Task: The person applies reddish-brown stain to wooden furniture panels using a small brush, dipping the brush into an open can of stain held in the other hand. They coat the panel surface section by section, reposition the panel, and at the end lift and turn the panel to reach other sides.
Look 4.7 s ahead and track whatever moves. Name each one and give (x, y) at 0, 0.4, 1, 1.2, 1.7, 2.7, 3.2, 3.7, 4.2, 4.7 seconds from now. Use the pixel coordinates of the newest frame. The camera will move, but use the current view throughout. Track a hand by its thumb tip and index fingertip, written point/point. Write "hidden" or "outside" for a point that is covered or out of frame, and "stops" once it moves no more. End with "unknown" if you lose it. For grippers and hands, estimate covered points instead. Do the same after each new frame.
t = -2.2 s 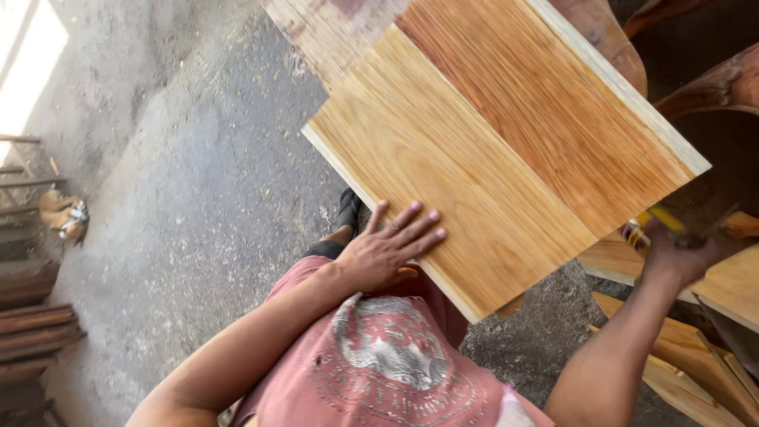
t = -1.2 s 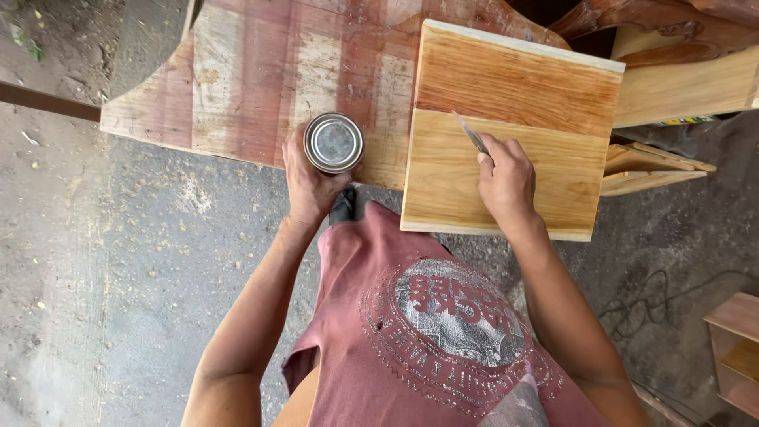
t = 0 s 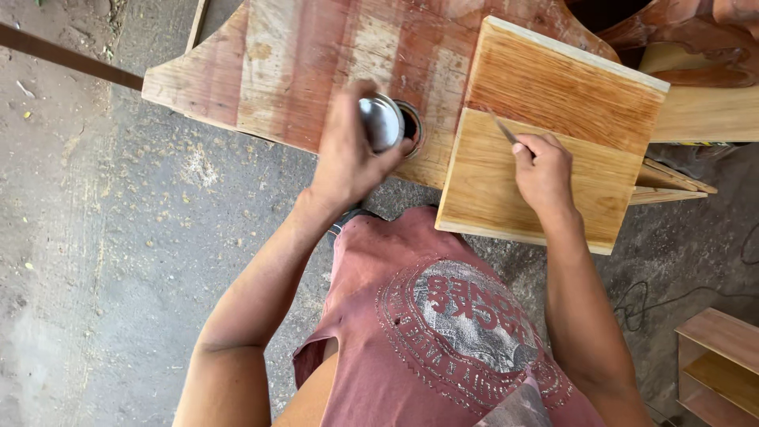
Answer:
small yellow can of stain: (397, 128) (392, 131) (427, 150) (434, 158) (402, 82) (393, 67) stops
round metal can lid: (378, 123) (311, 113) stops
small thin metal applicator knife: (506, 132) (510, 130) (435, 149) (445, 149) (511, 149) (464, 126) (471, 126) (501, 79) (496, 76) (491, 76)
left hand: (397, 143)/(363, 85) (346, 142)/(307, 89) (420, 175)/(413, 116) (431, 180)/(423, 126) (419, 108)/(382, 57) (410, 99)/(372, 53) (411, 101)/(372, 54) (411, 102)/(372, 58) (413, 101)/(375, 54) (414, 100)/(376, 52)
right hand: (517, 146)/(515, 137) (535, 151)/(526, 130) (451, 170)/(450, 149) (443, 179)/(445, 169) (527, 165)/(522, 149) (486, 140)/(480, 126) (496, 132)/(491, 119) (515, 98)/(516, 79) (512, 95)/(511, 77) (508, 90)/(508, 71)

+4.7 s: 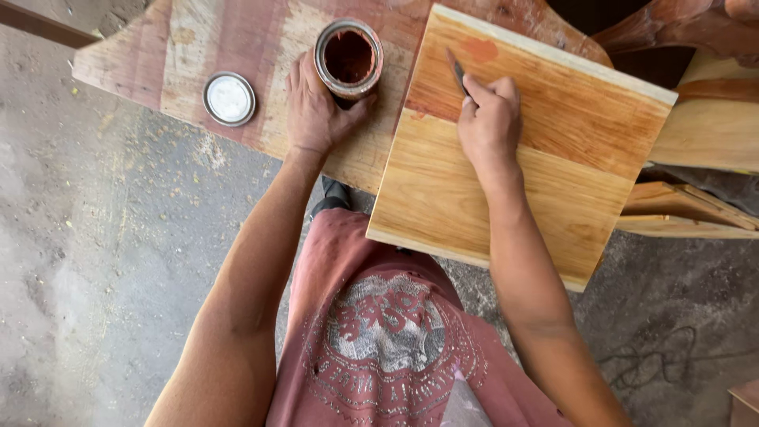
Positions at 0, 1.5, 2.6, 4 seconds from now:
small thin metal applicator knife: (459, 75) (460, 47) (356, 45) (402, 84)
right hand: (478, 91)/(479, 70) (474, 68)/(471, 46) (382, 54)/(385, 44) (441, 97)/(438, 98)

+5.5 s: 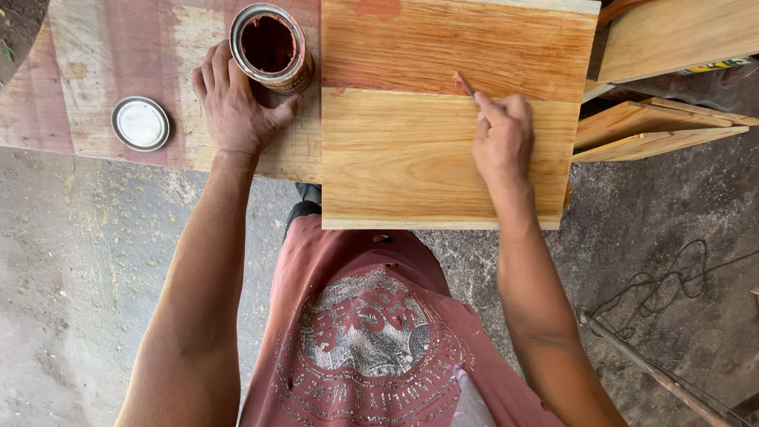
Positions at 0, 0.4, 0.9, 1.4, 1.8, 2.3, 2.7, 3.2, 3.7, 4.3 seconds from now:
small yellow can of stain: (272, 50) (271, 50) (274, 51) (275, 50) (275, 49) (274, 50) (272, 50) (272, 49) (282, 61) (282, 61)
small thin metal applicator knife: (467, 88) (470, 85) (478, 78) (480, 46) (495, 41) (475, 36) (476, 56) (472, 90) (474, 231) (453, 250)
left hand: (301, 100)/(244, 43) (300, 100)/(244, 39) (300, 104)/(244, 39) (303, 103)/(247, 46) (303, 103)/(248, 46) (303, 100)/(245, 43) (302, 99)/(240, 37) (303, 96)/(240, 36) (290, 118)/(255, 79) (245, 233)/(237, 225)
right hand: (486, 115)/(481, 101) (482, 109)/(476, 93) (489, 97)/(487, 82) (496, 74)/(491, 55) (499, 64)/(497, 40) (484, 66)/(481, 47) (496, 82)/(492, 66) (483, 109)/(482, 96) (480, 244)/(484, 235) (462, 267)/(465, 258)

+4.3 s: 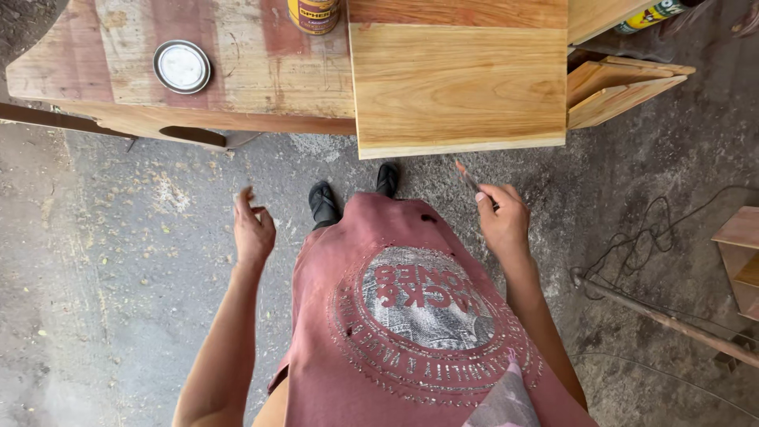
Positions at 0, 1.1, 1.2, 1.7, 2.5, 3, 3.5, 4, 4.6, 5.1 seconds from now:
two-tone wooden panel: (458, 53) (469, 61) (476, 58) (476, 69) (480, 75) (475, 78) (469, 72) (476, 73) (474, 82) (471, 82)
small thin metal applicator knife: (472, 180) (516, 178) (509, 188) (566, 154) (532, 96) (519, 137) (578, 86) (591, 88) (581, 79) (586, 95)
left hand: (268, 199)/(258, 192) (407, 106)/(364, 60) (414, 92)/(378, 41) (419, 94)/(368, 54) (442, 131)/(377, 78) (433, 136)/(377, 98) (408, 105)/(370, 80) (459, 122)/(387, 62) (449, 122)/(376, 65) (448, 122)/(377, 63)
right hand: (483, 194)/(484, 187) (525, 186)/(523, 191) (515, 197)/(514, 201) (570, 169)/(563, 165) (552, 101)/(543, 94) (544, 128)/(533, 124) (594, 98)/(586, 85) (604, 99)/(598, 85) (588, 104)/(581, 91) (589, 112)/(583, 98)

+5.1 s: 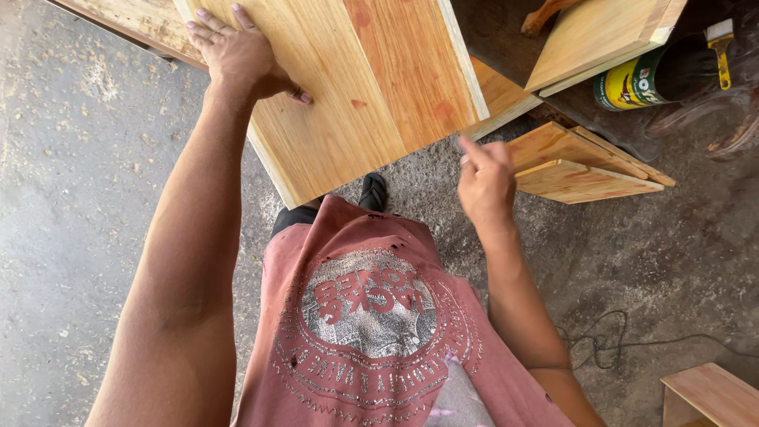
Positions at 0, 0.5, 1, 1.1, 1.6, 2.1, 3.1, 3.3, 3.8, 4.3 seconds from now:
two-tone wooden panel: (339, 69) (335, 60) (334, 59) (334, 61) (333, 61) (336, 62) (337, 56) (337, 61) (334, 60) (333, 55)
small thin metal applicator knife: (463, 139) (454, 140) (454, 142) (470, 120) (465, 117) (432, 124) (426, 108) (452, 86) (458, 99) (453, 96)
right hand: (460, 160)/(457, 140) (461, 159)/(456, 140) (463, 157)/(459, 137) (466, 158)/(464, 137) (459, 147)/(459, 126) (447, 139)/(445, 119) (453, 124)/(439, 109) (463, 123)/(448, 106) (468, 123)/(460, 106) (476, 108)/(469, 90)

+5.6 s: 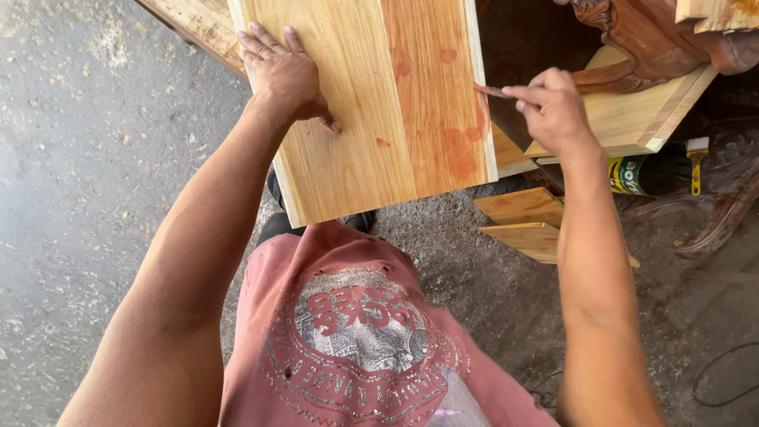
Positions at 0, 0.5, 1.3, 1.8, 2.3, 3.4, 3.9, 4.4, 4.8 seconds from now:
small thin metal applicator knife: (495, 93) (490, 128) (486, 93) (486, 29) (490, 25) (469, 191) (442, 196) (439, 195) (459, 201)
left hand: (335, 132)/(282, 24) (337, 132)/(282, 24) (338, 131)/(283, 25) (337, 133)/(282, 26) (336, 131)/(283, 26) (331, 120)/(294, 50) (332, 168)/(307, 122) (343, 150)/(304, 60) (337, 153)/(304, 72)
right hand: (519, 114)/(507, 106) (517, 129)/(503, 118) (506, 99)/(491, 94) (509, 45)/(493, 35) (515, 32)/(500, 28) (476, 212)/(474, 199) (440, 215)/(451, 201) (447, 216)/(449, 198) (464, 217)/(465, 198)

